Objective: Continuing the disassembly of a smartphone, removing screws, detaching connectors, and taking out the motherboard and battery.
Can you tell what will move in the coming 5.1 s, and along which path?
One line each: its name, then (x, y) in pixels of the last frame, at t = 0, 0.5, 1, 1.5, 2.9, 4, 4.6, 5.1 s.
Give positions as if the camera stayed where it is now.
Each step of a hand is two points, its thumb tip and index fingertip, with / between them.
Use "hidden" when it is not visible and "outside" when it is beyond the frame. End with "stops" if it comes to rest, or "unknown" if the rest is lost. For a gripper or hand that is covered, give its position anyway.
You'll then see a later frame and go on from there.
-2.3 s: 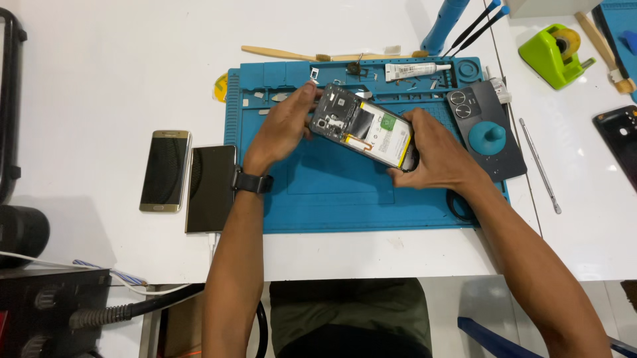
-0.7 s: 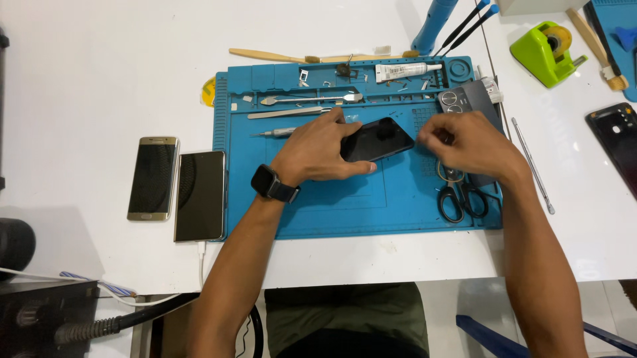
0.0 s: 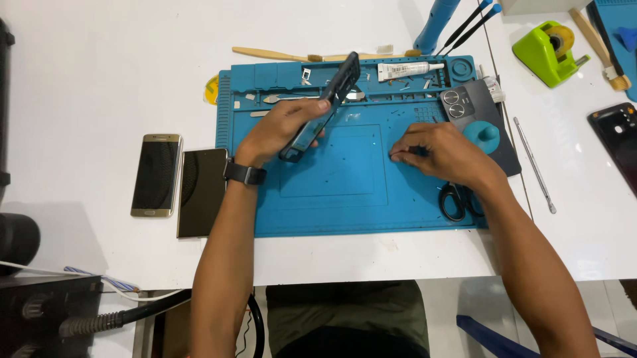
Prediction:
black smartphone with open back: (321, 107) (308, 99) (306, 98) (306, 98) (301, 94) (290, 90) stops
left hand: (328, 106)/(336, 112) (307, 83)/(322, 94) (303, 81)/(316, 88) (300, 81)/(317, 89) (295, 78)/(313, 88) (284, 78)/(303, 87) (286, 80)/(308, 95) (293, 77)/(307, 91)
right hand: (395, 159)/(390, 155) (391, 163)/(397, 163) (421, 121)/(419, 116) (403, 132)/(401, 117) (329, 145)/(331, 143) (373, 142)/(368, 134) (325, 184)/(324, 179) (388, 130)/(394, 130)

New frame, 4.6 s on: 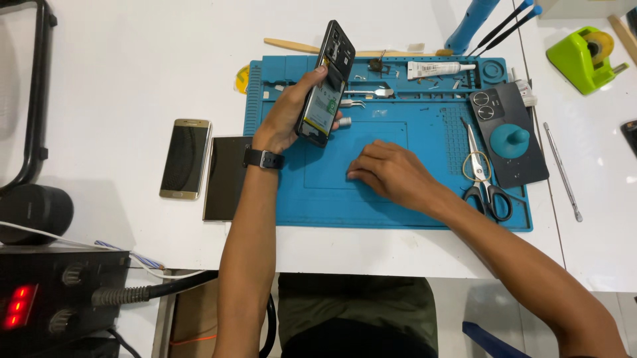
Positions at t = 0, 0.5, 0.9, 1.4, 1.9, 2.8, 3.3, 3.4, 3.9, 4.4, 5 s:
black smartphone with open back: (326, 84) (330, 83) (331, 85) (331, 85) (331, 89) (333, 89) (332, 90) (333, 90) (342, 88) (375, 122) (385, 128)
left hand: (325, 71)/(342, 87) (333, 68)/(340, 84) (332, 70)/(338, 85) (331, 69)/(340, 85) (334, 71)/(341, 83) (337, 70)/(344, 85) (331, 78)/(346, 87) (336, 72)/(344, 86) (336, 72)/(357, 86) (362, 101)/(377, 132) (370, 106)/(395, 140)
right hand: (351, 177)/(350, 172) (416, 128)/(422, 128) (426, 119)/(423, 116) (402, 132)/(403, 127) (403, 122)/(413, 127) (450, 122)/(453, 123) (444, 202)/(443, 201) (445, 202)/(437, 203) (454, 132)/(457, 123) (425, 119)/(424, 89) (427, 113)/(423, 94)

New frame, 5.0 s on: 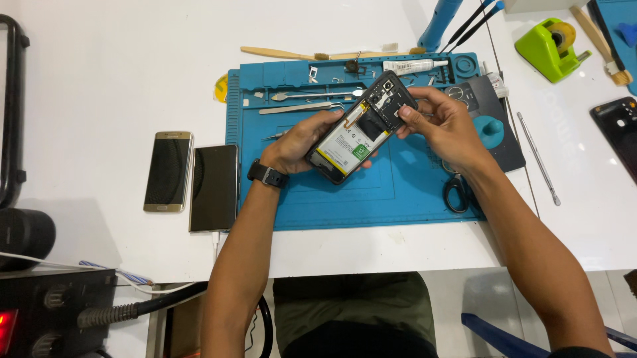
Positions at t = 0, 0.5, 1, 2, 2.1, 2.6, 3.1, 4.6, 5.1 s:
black smartphone with open back: (362, 127) (371, 112) (371, 99) (375, 102) (383, 112) (379, 113) (367, 101) (393, 100) (388, 105)
left hand: (344, 108)/(372, 139) (348, 107)/(378, 125) (353, 103)/(376, 88) (363, 107)/(377, 96) (378, 124)/(374, 92) (376, 137)/(342, 70) (346, 113)/(341, 100) (371, 118)/(358, 72) (363, 115)/(365, 94)
right hand: (402, 110)/(398, 93) (372, 137)/(372, 123) (354, 152)/(352, 144) (425, 94)/(411, 82) (425, 93)/(407, 84) (411, 106)/(403, 91) (407, 104)/(405, 91) (438, 84)/(434, 65) (429, 85)/(427, 70)

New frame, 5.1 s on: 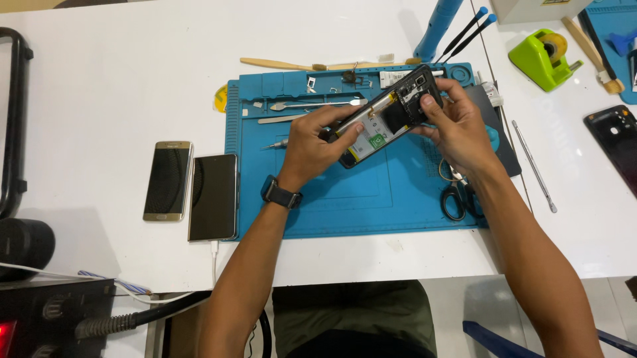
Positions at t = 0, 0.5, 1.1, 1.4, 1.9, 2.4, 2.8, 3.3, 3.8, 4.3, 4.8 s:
black smartphone with open back: (384, 116) (385, 117) (392, 118) (394, 122) (374, 139) (364, 147) (388, 144) (451, 182) (410, 157) (365, 148) (376, 145)
yellow plastic pry card: (221, 98) (221, 98) (221, 98) (221, 98) (221, 98) (221, 98) (221, 98) (328, 81) (325, 58) (355, 110) (345, 127)
left hand: (360, 126)/(362, 106) (365, 135)/(365, 125) (377, 161)/(368, 103) (390, 168)/(375, 103) (345, 152)/(344, 142) (295, 109)/(293, 100) (254, 73)/(241, 68) (330, 91)/(325, 92) (321, 60)/(322, 59) (356, 108)/(351, 99) (344, 122)/(351, 117)
right hand: (425, 96)/(423, 81) (423, 98)/(421, 84) (455, 82)/(433, 61) (429, 98)/(422, 86) (409, 115)/(406, 113) (403, 134)/(407, 140) (421, 134)/(431, 125) (484, 180)/(499, 178) (445, 147)/(454, 145) (387, 129)/(395, 113) (414, 125)/(419, 108)

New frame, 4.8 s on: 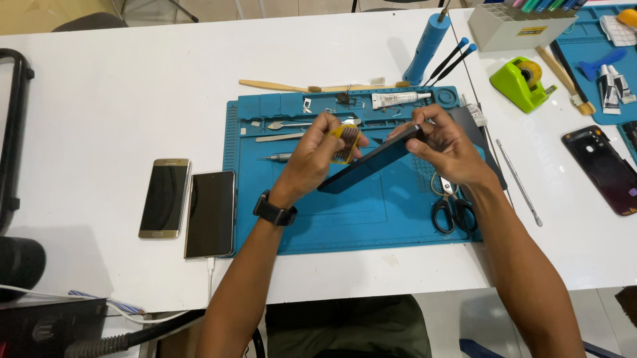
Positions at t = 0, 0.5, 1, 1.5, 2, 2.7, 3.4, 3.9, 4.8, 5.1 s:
black smartphone with open back: (371, 160) (383, 170) (370, 177) (357, 187) (362, 185) (370, 178) (370, 178) (370, 177) (364, 177) (362, 177)
yellow plastic pry card: (345, 143) (340, 162) (335, 173) (387, 192) stops
small thin metal blade: hidden hidden hidden hidden hidden (366, 112) (381, 134) (382, 133) hidden hidden
left hand: (342, 139)/(347, 135) (342, 157)/(348, 142) (334, 159)/(336, 153) (324, 136)/(324, 116) (335, 103)/(340, 100) (366, 115)/(369, 101) (377, 134)/(378, 125) (376, 134)/(379, 129) (317, 108)/(318, 106) (312, 105)/(314, 105)
right hand: (406, 141)/(410, 126) (406, 133)/(408, 120) (390, 144)/(401, 137) (377, 160)/(381, 143) (372, 185)/(394, 134) (389, 147)/(381, 131) (392, 149)/(383, 135) (388, 148)/(379, 133) (381, 147)/(375, 138) (380, 147)/(375, 138)

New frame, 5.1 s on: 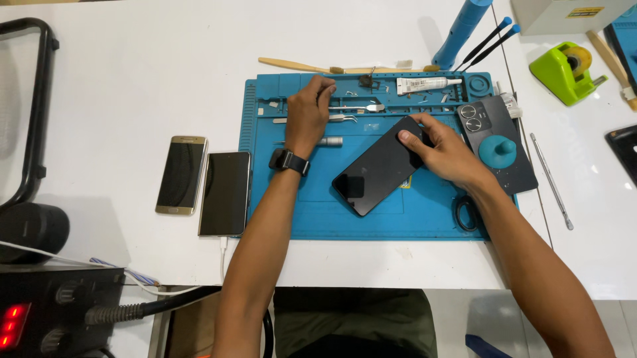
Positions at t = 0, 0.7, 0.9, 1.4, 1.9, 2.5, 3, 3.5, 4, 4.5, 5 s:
silver curved tweezers: (334, 118) (334, 118) (334, 118) (334, 118) (334, 118) (344, 115) (352, 112) (313, 112) stops
left hand: (331, 87)/(334, 87) (334, 86)/(335, 89) (336, 89)/(337, 92) (391, 117)/(391, 119) (401, 126)/(382, 145) (349, 125)/(350, 123) (335, 121)/(331, 117) (379, 125)/(377, 129) (392, 126)/(391, 129) stops
right hand: (401, 134)/(397, 125) (399, 135)/(395, 126) (400, 135)/(396, 125) (398, 135)/(392, 124) (397, 141)/(392, 134) (396, 143)/(392, 139) (395, 143)/(392, 140) (400, 137)/(396, 132) (406, 133)/(405, 124) stops

